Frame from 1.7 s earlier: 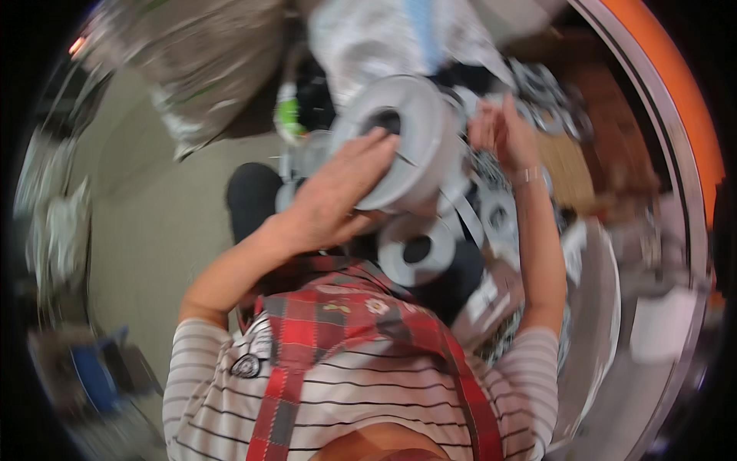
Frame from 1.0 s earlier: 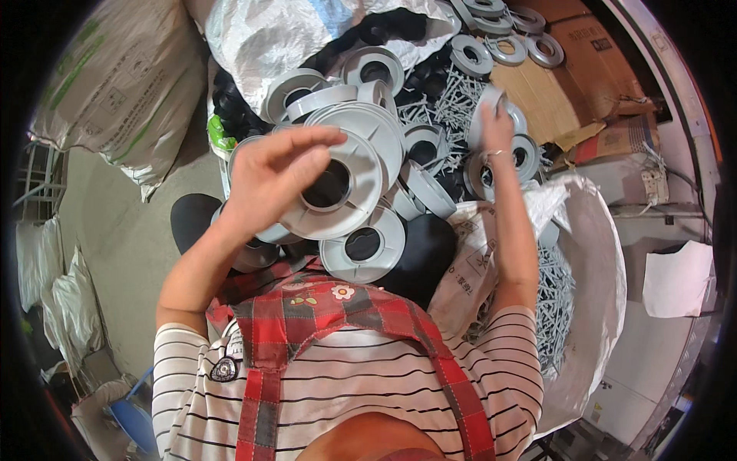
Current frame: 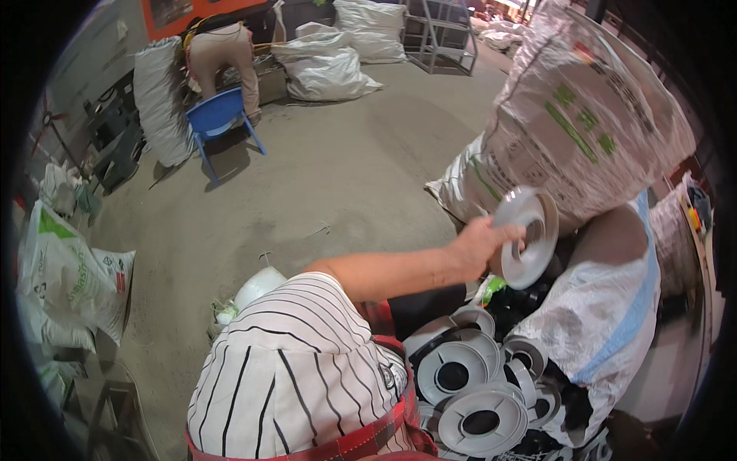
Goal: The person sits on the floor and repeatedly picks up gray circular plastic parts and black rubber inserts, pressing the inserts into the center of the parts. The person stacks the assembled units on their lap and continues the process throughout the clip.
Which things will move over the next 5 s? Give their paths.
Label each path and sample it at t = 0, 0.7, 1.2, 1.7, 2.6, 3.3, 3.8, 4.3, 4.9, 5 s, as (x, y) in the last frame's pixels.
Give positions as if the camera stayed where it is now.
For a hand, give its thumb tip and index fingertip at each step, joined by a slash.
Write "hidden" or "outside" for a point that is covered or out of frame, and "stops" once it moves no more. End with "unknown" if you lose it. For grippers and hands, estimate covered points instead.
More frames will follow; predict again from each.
gray plastic disc: (525, 237) (496, 277) (475, 316) (484, 335) (540, 400) (574, 401) (551, 390) (567, 396) stops
gray plastic disc: hidden hidden hidden hidden hidden outside outside (555, 450) (573, 400) (575, 406)
black rubber insert: hidden (519, 293) (483, 340) (493, 357) (547, 390) (576, 390) (553, 384) hidden hidden hidden
left hand: (520, 229)/(523, 230) (499, 288)/(510, 286) (487, 324)/(495, 326) (488, 351)/(497, 349) (482, 422)/(544, 382) (530, 389)/(564, 397) (536, 384)/(553, 373) (567, 427)/(561, 430) (577, 388)/(574, 387) (573, 398)/(573, 395)
right hand: outside (500, 318)/(529, 292) (475, 349)/(499, 319) (474, 372)/(511, 339) (544, 407)/(553, 391) outside outside outside outside outside

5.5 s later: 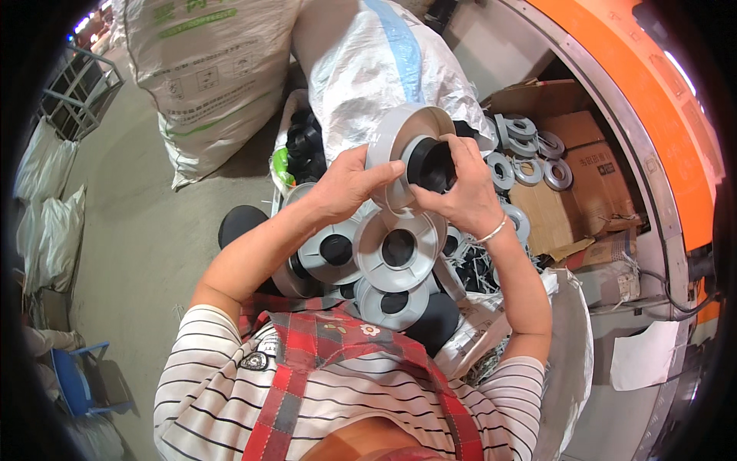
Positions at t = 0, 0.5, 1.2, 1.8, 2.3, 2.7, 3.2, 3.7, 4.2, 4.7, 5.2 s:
gray plastic disc: (409, 156) (398, 145) (438, 147) (431, 150) hidden hidden hidden hidden hidden (441, 147) hidden
gray plastic disc: (518, 256) (518, 256) (518, 256) (515, 216) (451, 142) (438, 148) (430, 159) (438, 151) (430, 147) (392, 150) (385, 141)
gray plastic disc: (514, 226) (514, 226) (514, 226) (514, 226) (514, 226) (514, 226) (514, 226) (514, 226) (514, 226) (507, 241) (488, 185)
black rubber insert: (431, 165) (432, 161) (427, 139) (426, 143) hidden hidden hidden hidden hidden hidden hidden
black rubber insert: hidden hidden hidden hidden hidden (486, 187) (436, 171) (459, 161) (415, 141) (379, 150) (380, 143)
left hand: (398, 167)/(402, 161) (400, 207)/(398, 146) (385, 182)/(426, 152) (429, 160)/(427, 148) (436, 135)/(430, 142) (433, 143)/(428, 145) (424, 146)/(425, 153) (414, 204)/(423, 142) (396, 184)/(434, 163) (404, 166)/(414, 145) (466, 175)/(462, 174)
right hand: (418, 192)/(441, 137) (429, 141)/(412, 140) (483, 159)/(446, 170) (493, 221)/(516, 216) (461, 258)/(465, 262) (485, 196)/(487, 198) (437, 190)/(448, 138) (451, 157)/(453, 134) (478, 162)/(457, 166) (490, 244)/(499, 242) (474, 220)/(475, 230)

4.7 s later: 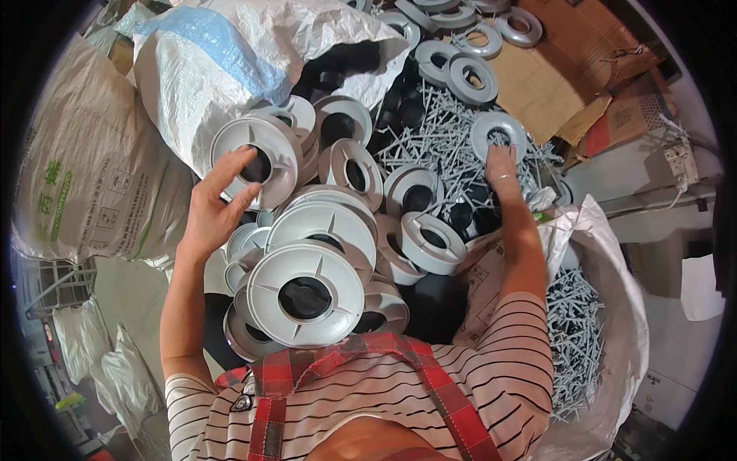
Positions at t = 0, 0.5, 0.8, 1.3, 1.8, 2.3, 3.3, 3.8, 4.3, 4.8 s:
gray plastic disc: (497, 138) (351, 149) (312, 144) (296, 143) (309, 131) (304, 129) (254, 207) (271, 185) (262, 195) (262, 195)
gray plastic disc: (439, 62) (439, 62) (439, 62) (439, 62) (439, 62) (439, 62) (435, 61) (430, 138) (279, 138) (274, 132)
gray plastic disc: (471, 78) (471, 78) (471, 78) (471, 78) (471, 78) (471, 78) (471, 78) (483, 150) (477, 156) (477, 156)
black rubber insert: hidden hidden hidden hidden (264, 183) (245, 193) (235, 199) (234, 195) (226, 200) (226, 200)
black rubber insert: hidden hidden hidden hidden hidden hidden hidden hidden (397, 92) (355, 79)
left hand: (256, 192)/(251, 155) (312, 160)/(326, 146) (276, 161)/(296, 150) (251, 169)/(274, 155) (200, 238)/(227, 197) (214, 291)/(216, 235) (239, 205)/(224, 177) (247, 183)/(234, 155) (253, 142)/(273, 132) (270, 130)/(284, 118)
right hand: (478, 153)/(489, 143) (429, 149)/(440, 158) (454, 207)/(459, 204) (452, 165)/(458, 169) (270, 231)/(209, 170) (237, 262)/(214, 171) (436, 89)/(437, 69) (441, 146)/(439, 141) (399, 110)/(399, 79) (357, 106)/(367, 66)

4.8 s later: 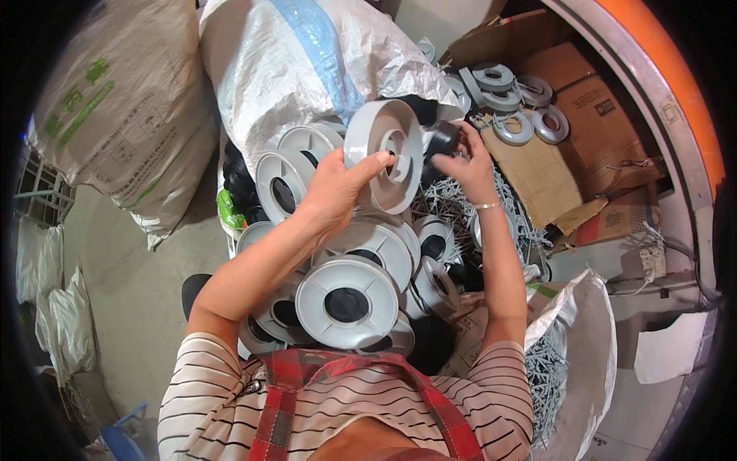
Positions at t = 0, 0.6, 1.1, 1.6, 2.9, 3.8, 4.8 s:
gray plastic disc: (383, 157) (322, 230) (330, 275) (320, 255) (345, 245) (285, 337) (285, 337)
gray plastic disc: (484, 228) (484, 228) (484, 228) (484, 228) (484, 228) (396, 144) (330, 176)
black rubber insert: (442, 141) (370, 207) (357, 271) (339, 259) (368, 253) (325, 298) (325, 298)
left hand: (385, 155)/(386, 147) (315, 250)/(334, 211) (291, 300)/(323, 254) (300, 253)/(307, 254) (339, 331)/(332, 263) (336, 161)/(341, 144) (311, 154)/(331, 150)
right hand: (434, 161)/(446, 130) (370, 260)/(358, 187) (378, 300)/(322, 292) (360, 280)/(318, 262) (369, 267)/(354, 249) (414, 202)/(415, 168) (388, 140)/(391, 127)

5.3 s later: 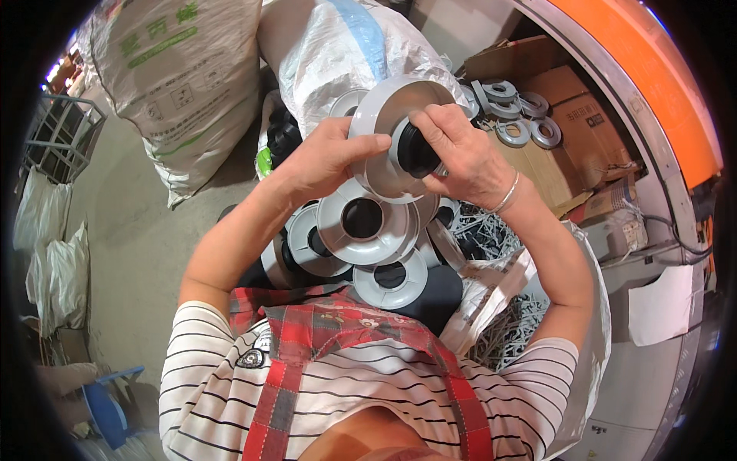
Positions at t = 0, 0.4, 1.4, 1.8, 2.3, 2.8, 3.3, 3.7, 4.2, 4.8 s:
gray plastic disc: (403, 138) (403, 134) (304, 163) stops
gray plastic disc: hidden hidden (462, 185) (383, 132) (374, 132) (385, 128) (361, 157) (368, 151) (358, 188) (388, 189)
black rubber insert: hidden hidden hidden hidden hidden (425, 119) (382, 167) (401, 156) (386, 188) (366, 174)
left hand: (387, 132)/(396, 129) (407, 199)/(394, 133) (387, 153)/(388, 137) (387, 124)/(387, 124) (363, 117)/(369, 124) (366, 115)/(381, 115) (333, 168)/(347, 153) (355, 222)/(352, 168) (345, 243)/(341, 182) (347, 246)/(371, 185)
right hand: (429, 171)/(417, 112) (411, 171)/(438, 115) (459, 166)/(462, 166) (445, 124)/(444, 124) (435, 181)/(445, 164) (447, 96)/(445, 90) (373, 199)/(361, 138) (369, 172)/(377, 141) (368, 232)/(383, 168) (432, 163)/(397, 187)

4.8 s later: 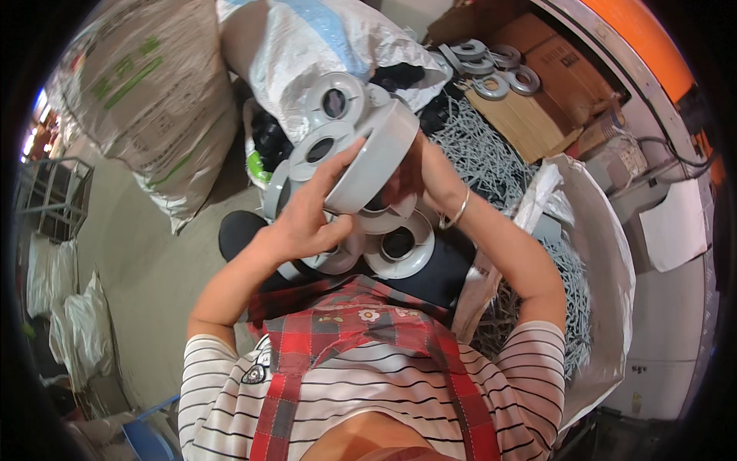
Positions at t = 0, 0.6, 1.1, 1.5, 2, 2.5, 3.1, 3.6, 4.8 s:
gray plastic disc: (373, 157) (337, 144) stops
black rubber insert: (349, 146) (332, 139) stops
handful of gray plastic pins: hidden hidden hidden hidden hidden (493, 157) (493, 157) (509, 147) hidden
left hand: (342, 214)/(350, 148) (258, 159)/(247, 140) (235, 191)/(226, 184) (240, 192)/(231, 182) (238, 191)/(232, 184) (234, 190)/(232, 185) (227, 190)/(225, 188) (236, 191)/(234, 187) (245, 180)/(242, 178)
right hand: (406, 119)/(381, 151) (508, 130)/(514, 139) (463, 169)/(484, 143) (470, 164)/(489, 144) (471, 167)/(485, 146) (482, 166)/(504, 151) (483, 170)/(493, 149) (497, 155)/(506, 153) (555, 142)/(555, 144)

